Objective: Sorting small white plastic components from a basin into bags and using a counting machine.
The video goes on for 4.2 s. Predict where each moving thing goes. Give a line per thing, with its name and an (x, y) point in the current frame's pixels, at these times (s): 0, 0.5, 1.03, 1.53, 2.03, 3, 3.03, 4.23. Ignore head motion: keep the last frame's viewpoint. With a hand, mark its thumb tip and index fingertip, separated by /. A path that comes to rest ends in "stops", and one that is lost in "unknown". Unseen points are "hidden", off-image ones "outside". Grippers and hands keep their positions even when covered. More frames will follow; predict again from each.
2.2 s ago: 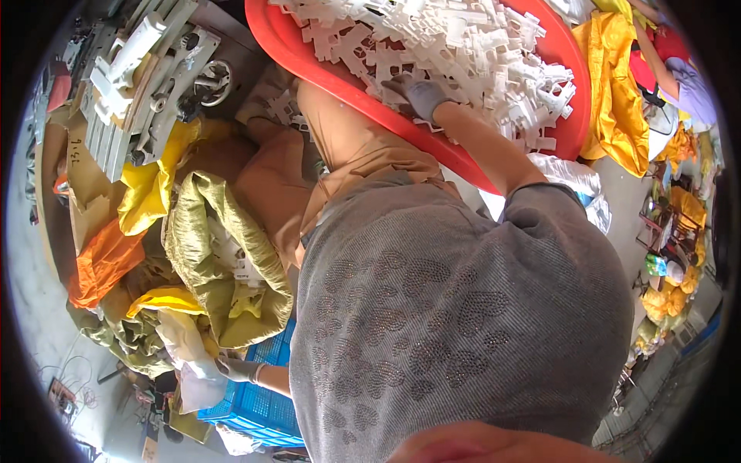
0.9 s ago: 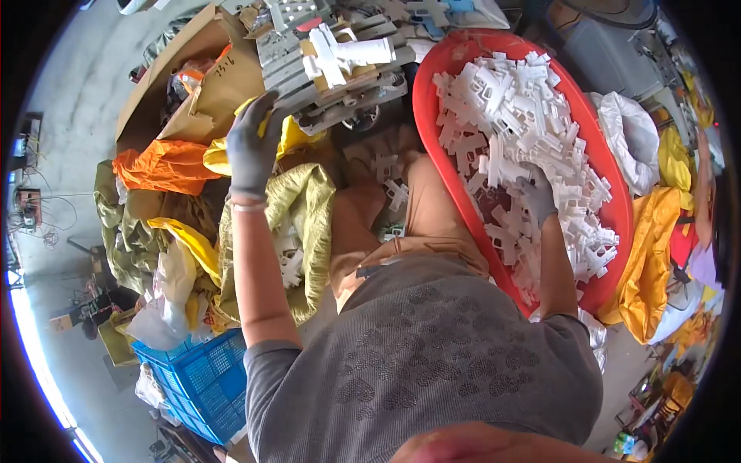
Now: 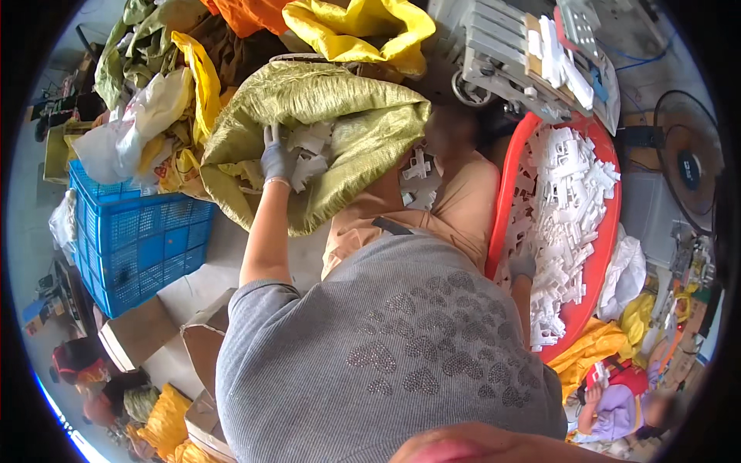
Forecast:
olive green woven sack: (315, 141) (319, 146) (307, 119) (319, 122) stops
white plastic toy gun shell: hidden hidden hidden hidden hidden (561, 208) (562, 208) (561, 68)
left hand: (298, 146)/(278, 123) (275, 81)/(265, 64) (233, 21)/(231, 19) (274, 32)/(263, 15) (430, 16)/(435, 9) (521, 52)/(524, 27) (522, 52)/(524, 27) (276, 123)/(270, 113)
right hand: (517, 250)/(526, 239) (422, 165)/(418, 144) (391, 58)/(396, 62) (427, 166)/(429, 146) (523, 255)/(526, 252) (547, 227)/(557, 220) (549, 226)/(557, 218) (553, 187)/(553, 182)

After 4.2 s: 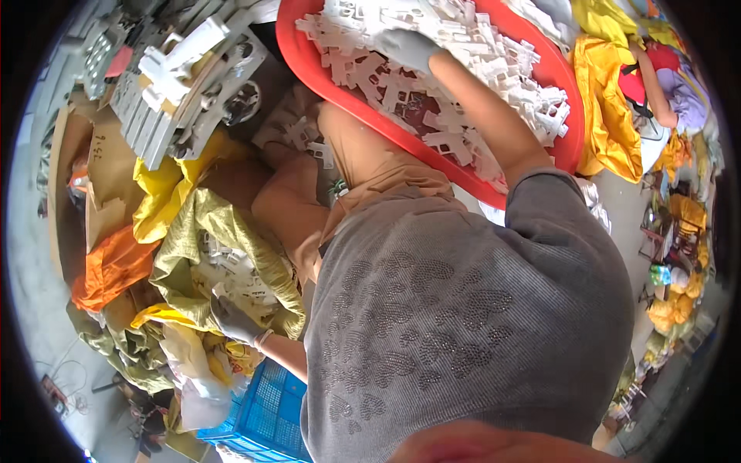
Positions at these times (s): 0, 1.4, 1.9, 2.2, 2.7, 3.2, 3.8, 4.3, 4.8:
white plastic toy gun shell: (179, 63) (179, 63) (179, 63) (179, 63) (179, 63) (161, 243) hidden hidden hidden
white plastic toy gun shell: hidden hidden (418, 80) (412, 66) (387, 39) (188, 45) (175, 68) stops
left hand: (220, 299)/(212, 298) (237, 249)/(231, 243) (232, 266)/(225, 260) (200, 240)/(189, 233) (164, 108)/(148, 91) (184, 267)/(168, 266) (217, 273)/(210, 265) (232, 249)/(227, 241) (234, 252)/(229, 244)
right hand: (373, 49)/(370, 44) (432, 108)/(426, 87) (428, 90)/(428, 78) (423, 79)/(420, 68) (410, 58)/(402, 41) (240, 41)/(214, 20) (299, 30)/(285, 15) (402, 129)/(398, 117) (452, 82)/(449, 78)

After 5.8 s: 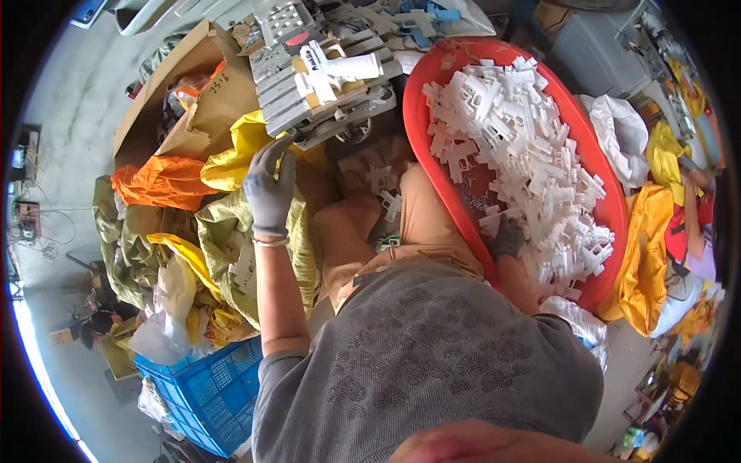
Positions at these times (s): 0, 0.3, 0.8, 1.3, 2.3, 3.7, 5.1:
white plastic toy gun shell: (335, 72) (335, 72) (269, 76) hidden hidden hidden hidden
white plastic toy gun shell: (496, 219) (498, 222) (476, 111) (333, 71) (334, 70) (334, 70) hidden
white plastic toy gun shell: hidden hidden hidden hidden hidden (486, 171) (335, 72)
left hand: (290, 153)/(287, 140) (306, 102)/(296, 82) (260, 116)/(249, 105) (234, 271)/(230, 266) (295, 221)/(294, 213) (304, 95)/(297, 78) (296, 293)/(298, 290)
right hand: (490, 236)/(503, 213) (496, 247)/(506, 221) (489, 139)/(490, 117) (369, 75)/(341, 60) (492, 237)/(484, 225) (495, 189)/(497, 173) (521, 179)/(519, 169)

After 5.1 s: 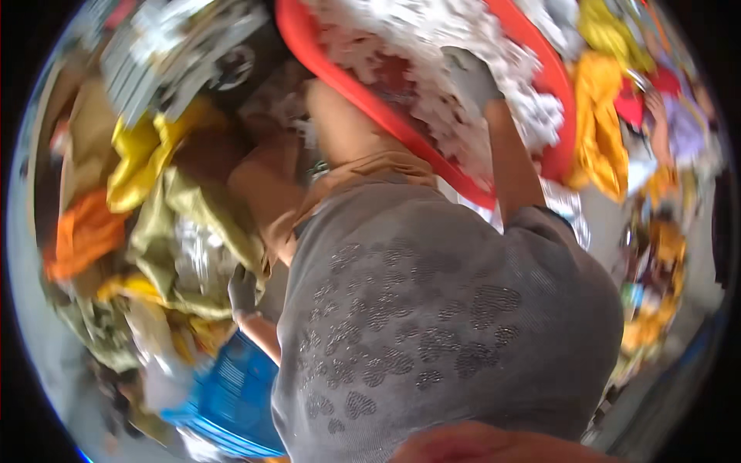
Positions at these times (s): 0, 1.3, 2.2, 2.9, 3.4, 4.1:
white plastic toy gun shell: (162, 23) (162, 23) (162, 23) (162, 23) (162, 23) (110, 175)
white plastic toy gun shell: hidden hidden (417, 105) (397, 40) (385, 64) outside
left hand: (247, 267)/(248, 263) (222, 238)/(215, 229) (207, 212)/(200, 201) (163, 53)/(147, 37) (163, 46)/(148, 40) (129, 211)/(113, 208)
right hand: (447, 62)/(442, 52) (435, 101)/(436, 94) (431, 95)/(431, 101) (413, 65)/(407, 49) (406, 78)/(397, 66) outside

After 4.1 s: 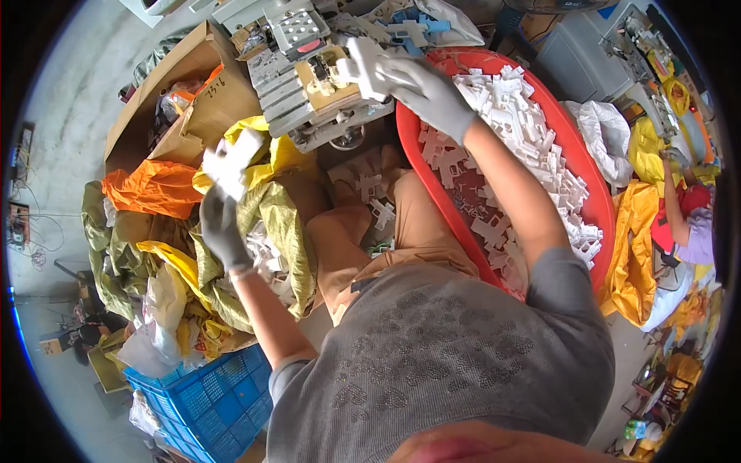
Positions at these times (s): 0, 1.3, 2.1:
white plastic toy gun shell: (367, 67) (335, 77) (335, 77)
left hand: (227, 198)/(213, 188) (267, 247)/(265, 239) (271, 225)/(266, 213)
right hand: (397, 91)/(388, 64) (467, 218)/(471, 193) (488, 224)/(489, 208)

